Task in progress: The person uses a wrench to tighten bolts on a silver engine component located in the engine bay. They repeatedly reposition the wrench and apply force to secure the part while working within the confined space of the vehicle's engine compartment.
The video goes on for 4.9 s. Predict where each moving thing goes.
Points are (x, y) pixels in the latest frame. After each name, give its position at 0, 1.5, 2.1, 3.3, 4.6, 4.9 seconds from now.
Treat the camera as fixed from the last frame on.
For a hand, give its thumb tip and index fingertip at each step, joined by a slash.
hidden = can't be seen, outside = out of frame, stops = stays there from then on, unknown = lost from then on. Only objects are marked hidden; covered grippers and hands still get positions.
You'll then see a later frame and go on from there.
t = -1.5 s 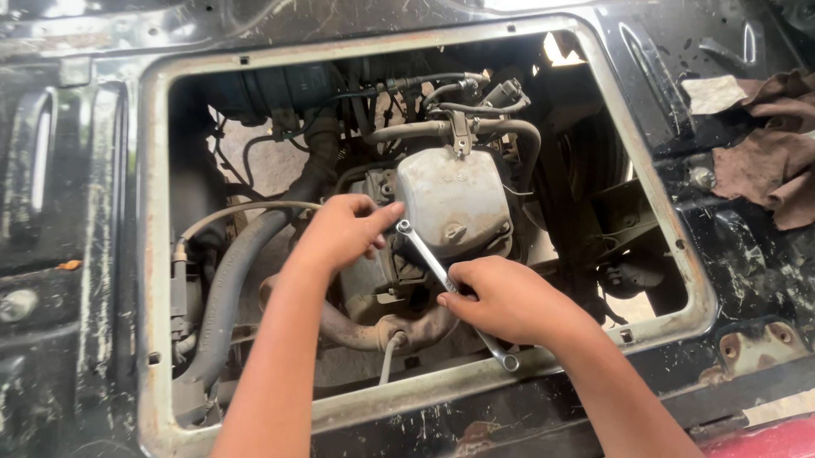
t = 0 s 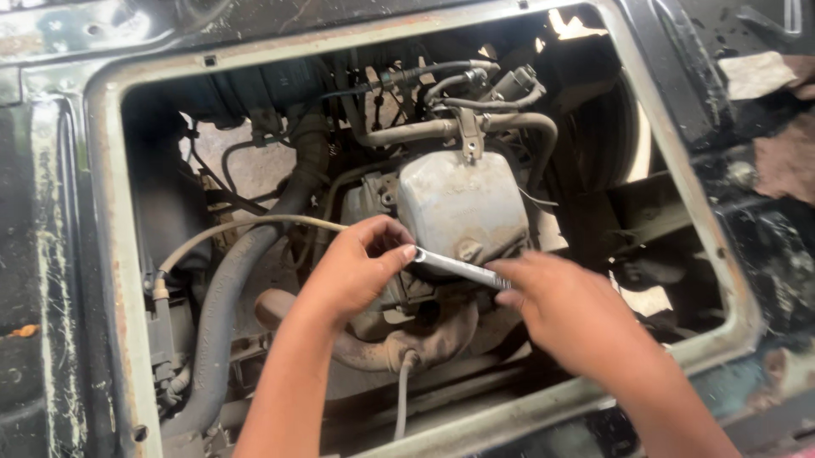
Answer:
silver double-ended ring wrench: (490, 279) (368, 208) (347, 214) (439, 314) (491, 322) (484, 318)
left hand: (413, 253)/(410, 252) (446, 245)/(451, 239) (430, 263)/(441, 244) (474, 373)/(457, 374) (427, 243)/(422, 249) (425, 246)/(417, 251)
right hand: (503, 292)/(494, 269) (433, 193)/(414, 174) (469, 265)/(433, 256) (453, 260)/(412, 239) (468, 318)/(482, 280) (500, 355)/(513, 341)

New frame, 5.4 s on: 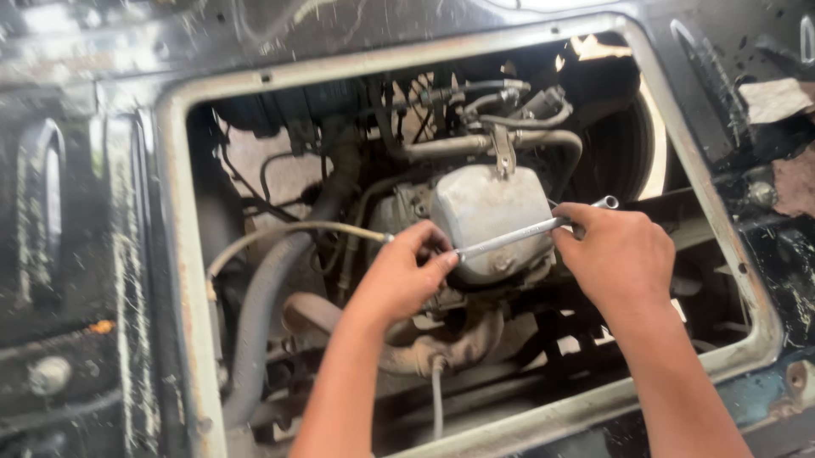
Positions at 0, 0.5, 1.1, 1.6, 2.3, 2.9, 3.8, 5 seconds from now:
silver double-ended ring wrench: (532, 230) (336, 216) (376, 226) (362, 227) (368, 220) (357, 233) (435, 261) (529, 301)
left hand: (454, 258)/(445, 257) (467, 232)/(465, 228) (457, 245)/(453, 248) (439, 252)/(437, 256) (421, 224)/(440, 244) (288, 222)/(282, 201) (533, 402)/(525, 385) (452, 273)/(443, 270)
right hand: (557, 232)/(561, 212) (352, 223)/(332, 162) (461, 244)/(433, 223) (487, 282)/(454, 264) (482, 283)/(455, 261) (470, 269)/(447, 245) (452, 290)/(432, 250) (542, 318)/(537, 289)

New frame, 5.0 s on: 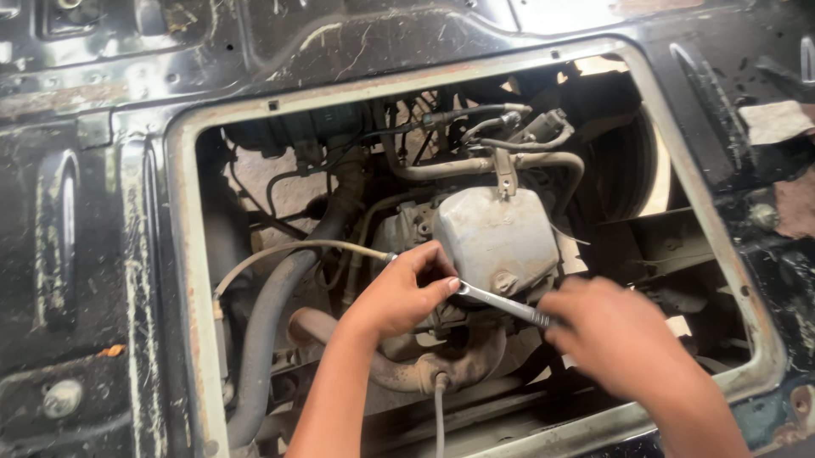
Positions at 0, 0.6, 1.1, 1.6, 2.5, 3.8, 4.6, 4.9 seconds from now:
silver double-ended ring wrench: (532, 316) (339, 207) (387, 237) (363, 242) (390, 325) (473, 290) (437, 201) (349, 247)
left hand: (455, 287)/(446, 284) (466, 281)/(457, 247) (460, 283)/(468, 277) (434, 289)/(448, 264) (357, 381)/(350, 381) (449, 277)/(448, 276) (465, 273)/(453, 261) (442, 235)/(452, 232)
right hand: (545, 333)/(541, 303) (402, 255)/(346, 215) (480, 286)/(469, 272) (473, 304)/(452, 288) (449, 275)/(437, 254) (465, 303)/(483, 280) (434, 164)/(416, 141) (364, 244)/(329, 228)

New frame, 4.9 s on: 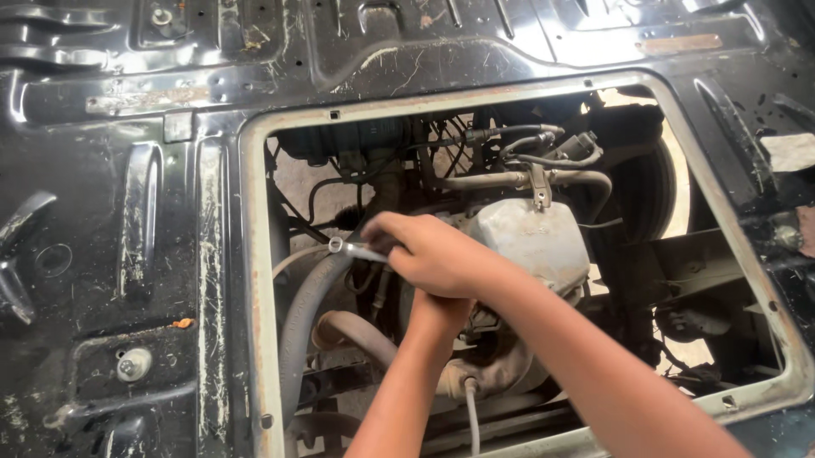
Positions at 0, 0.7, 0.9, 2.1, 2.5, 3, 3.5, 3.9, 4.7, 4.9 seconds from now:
silver double-ended ring wrench: (378, 256) (401, 261) (398, 260) (398, 301) (517, 346) (523, 354) (475, 291) (564, 284) (545, 248) (551, 249)
left hand: (467, 250)/(476, 249) (479, 283)/(480, 286) (476, 289)/(476, 287) (352, 319)/(340, 313) (574, 405)/(546, 383) (460, 269)/(462, 268) (469, 302)/(481, 285) (477, 296)/(463, 281) (468, 282)/(461, 272) (468, 282)/(467, 272)
right hand: (396, 252)/(362, 236) (509, 293)/(497, 282) (502, 295)/(488, 284) (484, 272)/(474, 267) (485, 316)/(475, 265) (483, 322)/(466, 283) (505, 325)/(480, 293) (518, 298)/(491, 272) (548, 256)/(548, 243) (544, 259)/(545, 244)

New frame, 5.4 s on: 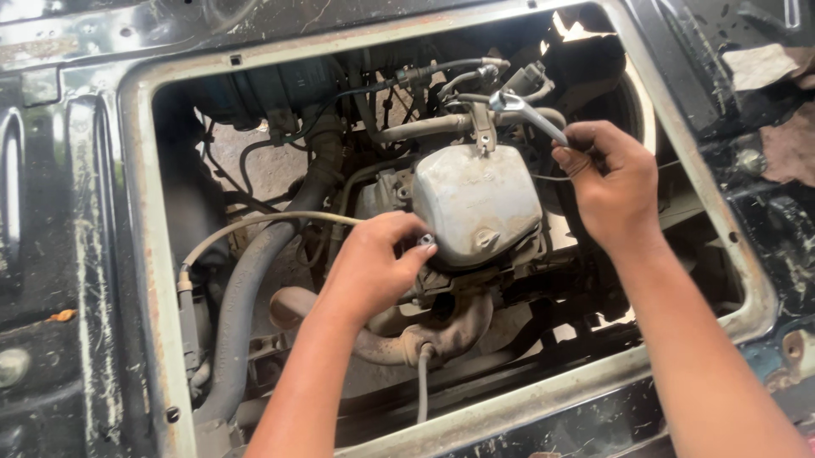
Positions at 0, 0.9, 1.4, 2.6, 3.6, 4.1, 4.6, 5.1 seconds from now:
silver double-ended ring wrench: (553, 131) (574, 132) (596, 128) (649, 120) (621, 122) (613, 130) (618, 128) (605, 131)
left hand: (432, 248)/(428, 234) (429, 249)/(415, 233) (442, 247)/(422, 245) (431, 262)/(422, 264) (416, 277)/(409, 271) (431, 257)/(401, 275) (417, 272)/(416, 262) (424, 255)/(401, 273)
right hand: (555, 149)/(559, 140) (567, 145)/(570, 148) (588, 137)/(587, 144) (636, 133)/(622, 145) (613, 132)/(598, 146) (607, 137)/(593, 152) (612, 135)/(598, 151) (602, 140)/(588, 155)

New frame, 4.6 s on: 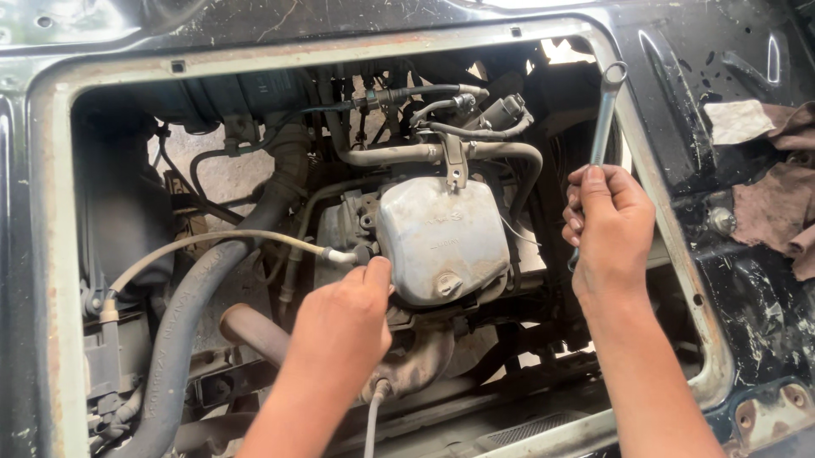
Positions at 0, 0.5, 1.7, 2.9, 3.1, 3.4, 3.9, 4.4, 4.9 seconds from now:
silver double-ended ring wrench: (596, 162) (583, 163) (567, 167) (565, 172) (550, 173) (529, 177) (522, 182) (531, 180) (532, 179)
small silver bolt: hidden hidden hidden (377, 279) (382, 281) (391, 283) (370, 281) (352, 260) (343, 259)
left hand: (381, 294)/(380, 284) (390, 277)/(365, 293) (400, 282)/(373, 281) (383, 283)/(362, 287) (391, 278)/(366, 296) (395, 289)/(382, 282) (386, 275)/(360, 283) (334, 248)/(322, 259) (322, 270)/(333, 263)
right hand: (589, 168)/(574, 182) (579, 172)/(564, 185) (564, 172)/(548, 186) (563, 175)/(547, 189) (547, 181)/(532, 196) (529, 188)/(515, 200) (520, 189)/(509, 202) (528, 189)/(514, 200) (528, 189)/(514, 202)

